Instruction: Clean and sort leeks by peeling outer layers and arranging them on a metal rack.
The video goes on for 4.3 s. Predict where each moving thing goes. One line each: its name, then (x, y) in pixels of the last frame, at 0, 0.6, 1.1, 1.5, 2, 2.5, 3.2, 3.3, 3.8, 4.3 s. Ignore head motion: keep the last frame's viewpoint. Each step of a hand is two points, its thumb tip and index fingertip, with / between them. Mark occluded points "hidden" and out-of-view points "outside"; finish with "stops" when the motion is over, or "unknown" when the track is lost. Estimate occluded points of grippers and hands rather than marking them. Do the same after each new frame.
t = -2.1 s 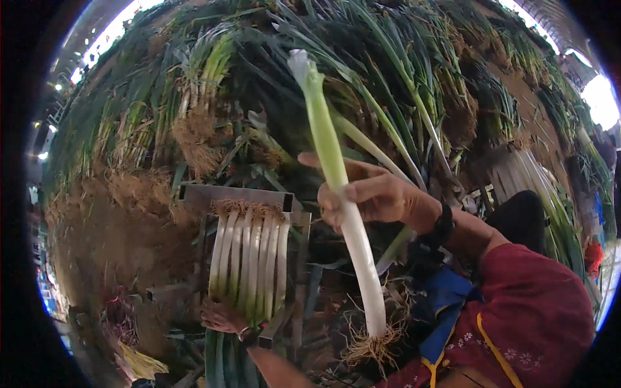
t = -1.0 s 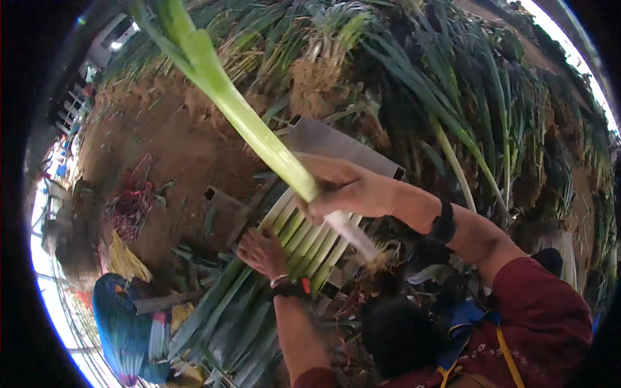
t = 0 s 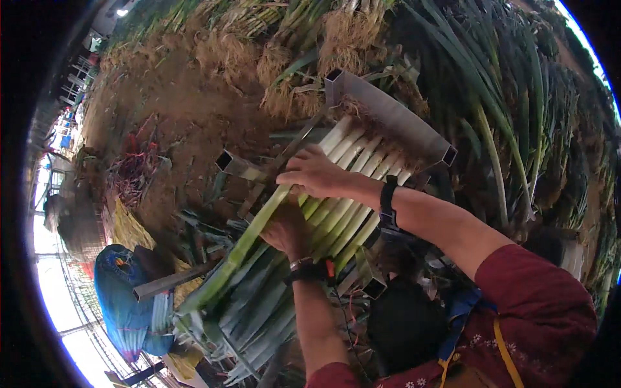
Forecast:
peeled leek with roots: (267, 211) (256, 213) (255, 213) (255, 212) (257, 212) (257, 216) (277, 191) stops
left hand: (292, 194)/(279, 201) (292, 192)/(275, 198) (282, 197)/(276, 201) (281, 200)/(277, 203) (282, 205)/(279, 207) (278, 211)/(273, 209) (284, 199)/(270, 189) (275, 204)/(262, 195) stops
right hand: (294, 193)/(279, 183) (285, 184)/(283, 170) (284, 184)/(281, 173) (286, 184)/(280, 174) (294, 181)/(287, 171) (295, 178)/(288, 172) (298, 183)/(288, 162) (303, 192)/(290, 169) (335, 163)/(330, 135) (328, 157)/(323, 131)

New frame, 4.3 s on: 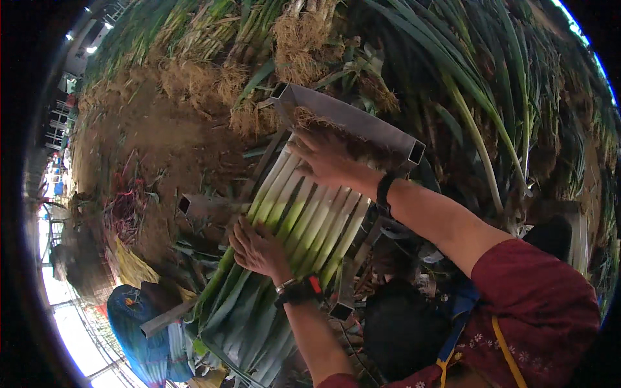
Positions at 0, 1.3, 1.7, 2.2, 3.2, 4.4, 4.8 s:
peeled leek with roots: (453, 92) (458, 106) (440, 106) (450, 90) (193, 295) (278, 273) (278, 273)
leek with long dark leaves: (499, 124) (499, 124) (499, 124) (499, 124) (499, 124) (476, 128) (467, 105)
left hand: (259, 224)/(241, 219) (243, 222)/(227, 214) (266, 228)/(245, 224) (319, 256)/(291, 241) (258, 315)/(227, 343) (263, 259)/(239, 249) (266, 243)/(215, 226)
right hand: (300, 170)/(290, 145) (470, 170)/(482, 151) (446, 178)/(456, 163) (452, 177)/(446, 162) (325, 255)/(286, 222) (489, 166)/(492, 153) (492, 174)/(496, 147)

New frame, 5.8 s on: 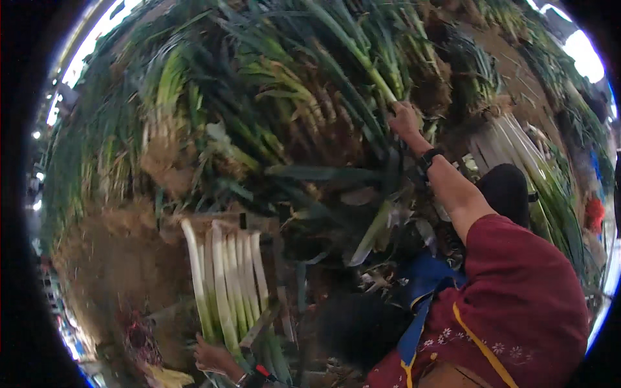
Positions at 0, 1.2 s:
slender leek with roots: (376, 78) (247, 116)
left hand: (212, 344)/(198, 337) (207, 316)/(183, 316)
right hand: (389, 114)/(390, 102) (297, 200)/(278, 183)

